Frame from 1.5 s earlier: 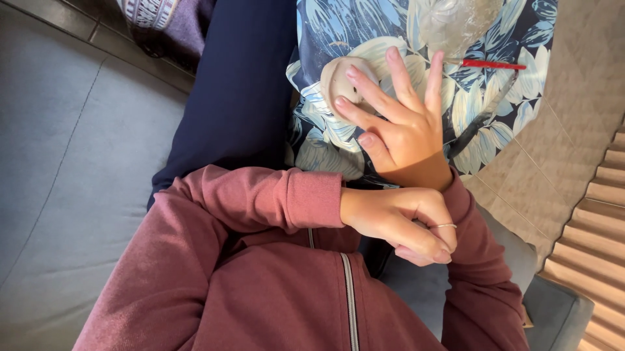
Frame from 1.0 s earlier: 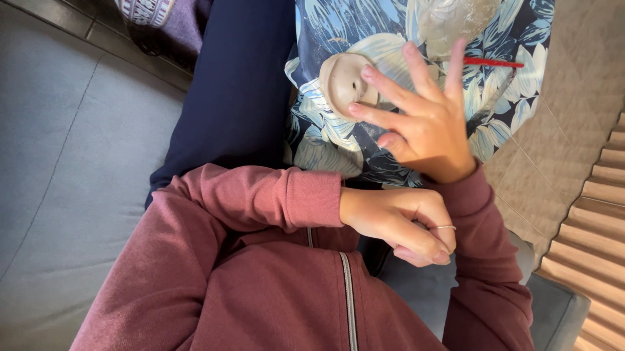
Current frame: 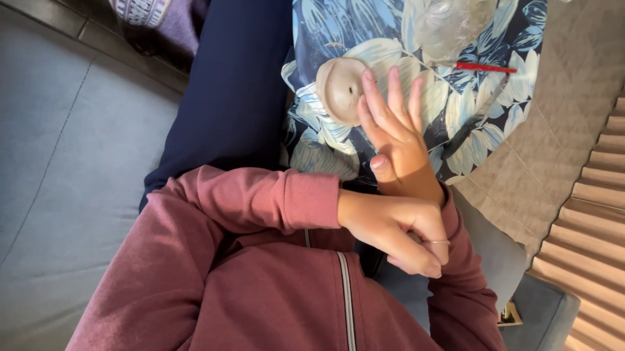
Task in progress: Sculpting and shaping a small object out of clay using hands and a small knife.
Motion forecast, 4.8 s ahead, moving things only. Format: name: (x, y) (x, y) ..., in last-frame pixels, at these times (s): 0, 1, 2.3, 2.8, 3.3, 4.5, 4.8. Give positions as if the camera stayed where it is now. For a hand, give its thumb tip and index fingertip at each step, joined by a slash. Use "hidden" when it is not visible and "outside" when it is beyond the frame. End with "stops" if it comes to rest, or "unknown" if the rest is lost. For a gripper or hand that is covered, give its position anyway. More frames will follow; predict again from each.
small lump of beige clay: hidden hidden hidden hidden (426, 156) (479, 157) hidden
left hand: (434, 270)/(389, 260) (438, 272)/(394, 256) (439, 271)/(398, 252) (437, 273)/(394, 254) (424, 138)/(448, 140) (396, 139)/(419, 123) (376, 115)/(397, 123)
right hand: (375, 161)/(350, 98) (363, 117)/(359, 116) (371, 119)/(372, 89) (375, 151)/(360, 121) (402, 189)/(444, 139) (507, 139)/(477, 139) (478, 169)/(455, 131)

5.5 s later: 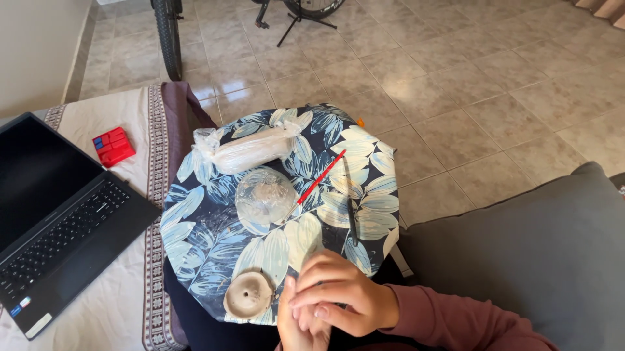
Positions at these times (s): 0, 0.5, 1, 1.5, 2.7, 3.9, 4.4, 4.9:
left hand: (288, 283)/(307, 285) (252, 303)/(300, 260) outside/(288, 324) outside outside outside/(330, 337) outside outside
right hand: (315, 307)/(294, 307) (280, 312)/(266, 306) (383, 292)/(323, 318) outside outside outside outside outside

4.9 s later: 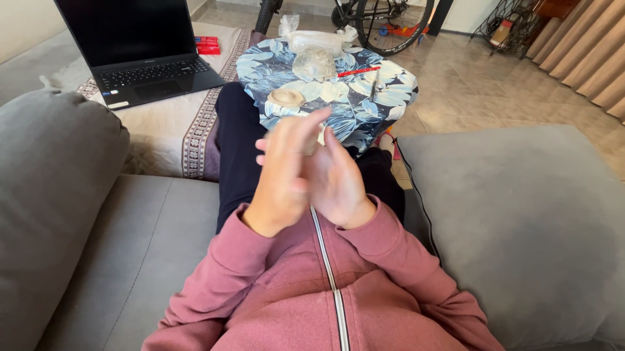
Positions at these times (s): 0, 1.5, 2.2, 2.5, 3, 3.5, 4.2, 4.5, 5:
small lump of beige clay: hidden hidden hidden hidden (319, 158) (309, 164) (296, 172) (316, 165) (364, 148)
left hand: (305, 151)/(324, 119) (283, 148)/(297, 128) (296, 157)/(313, 191) (306, 150)/(315, 144) (322, 173)/(301, 130) (293, 156)/(306, 130) (285, 133)/(287, 168) (291, 150)/(299, 173) (351, 219)/(358, 143)
right hand: (328, 128)/(285, 124) (301, 184)/(278, 130) (345, 157)/(321, 148) (331, 145)/(292, 134) (327, 146)/(319, 134) (345, 143)/(356, 176) (335, 151)/(312, 172) (332, 143)/(299, 134) (362, 153)/(365, 111)

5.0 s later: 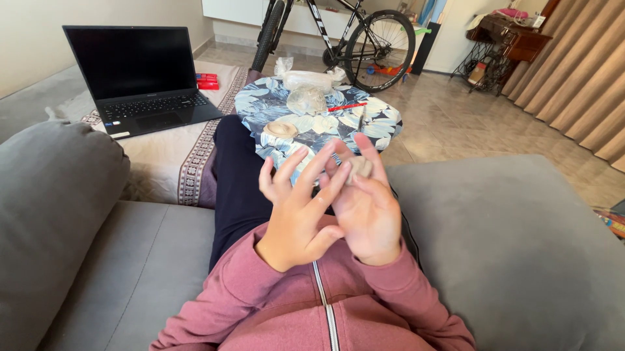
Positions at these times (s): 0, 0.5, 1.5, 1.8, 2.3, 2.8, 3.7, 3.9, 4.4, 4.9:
small lump of beige clay: (357, 171) (370, 152) (330, 187) (308, 183) (331, 192) (338, 198) (306, 167) (318, 165) (344, 210) (349, 209)
left hand: (344, 238)/(351, 165) (283, 223)/(295, 179) (342, 242)/(330, 200) (323, 198)/(316, 173) (333, 203)/(316, 168) (339, 215)/(323, 165) (304, 170)/(314, 180) (318, 177)/(323, 185) (347, 205)/(340, 222) (347, 197)/(336, 219)
right hand: (356, 175)/(358, 136) (392, 138)/(362, 93) (376, 192)/(325, 165) (324, 203)/(331, 138) (313, 197)/(328, 163) (332, 197)/(334, 216) (311, 166)/(313, 185) (315, 172)/(328, 185) (347, 209)/(344, 223) (352, 198)/(358, 219)

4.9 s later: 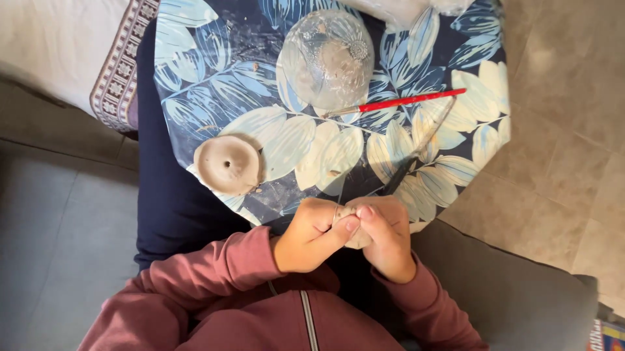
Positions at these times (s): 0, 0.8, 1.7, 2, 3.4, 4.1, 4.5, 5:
small lump of beige clay: (353, 226) (348, 220) (340, 226) (345, 228) (349, 235) (354, 249) (336, 232) (341, 234)
left hand: (354, 217)/(327, 241) (329, 227)/(333, 250) (350, 231)/(325, 255) (349, 228)/(327, 255) (335, 229)/(318, 251) (337, 231)/(334, 240) (341, 220)/(318, 249) (335, 214)/(323, 245)
right hand: (365, 205)/(363, 234) (351, 229)/(362, 257) (359, 219)/(372, 251) (368, 223)/(374, 248) (353, 237)/(371, 259) (367, 227)/(381, 258) (353, 227)/(376, 252) (358, 231)/(365, 251)

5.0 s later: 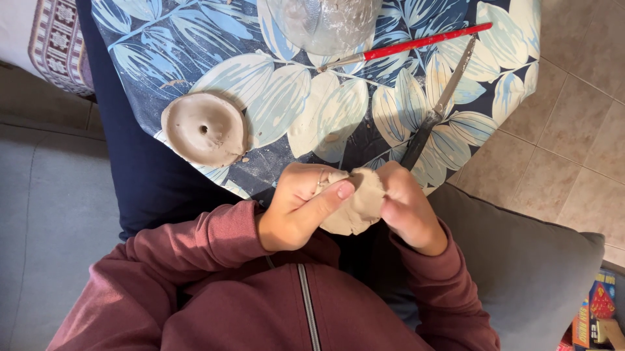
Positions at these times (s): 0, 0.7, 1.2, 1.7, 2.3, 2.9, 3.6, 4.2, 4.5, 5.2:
small lump of beige clay: (352, 202) (362, 186) (375, 204) (364, 208) (356, 205) (349, 198) (355, 172) (354, 155) (346, 140) (352, 117)
left hand: (346, 180)/(332, 214) (361, 197)/(338, 228) (346, 212)/(332, 230) (344, 194)/(322, 228) (353, 207)/(321, 228) (337, 177)/(318, 219) (346, 163)/(325, 201) (338, 160)/(328, 180) (324, 145)/(321, 164) (325, 143)/(333, 136)
right hand: (372, 199)/(376, 219) (370, 203)/(361, 207) (400, 193)/(389, 206) (385, 183)/(369, 199) (391, 190)/(391, 212) (366, 197)/(380, 217) (370, 142)/(384, 176) (384, 124)/(375, 156) (404, 119)/(355, 157) (376, 124)/(361, 120)

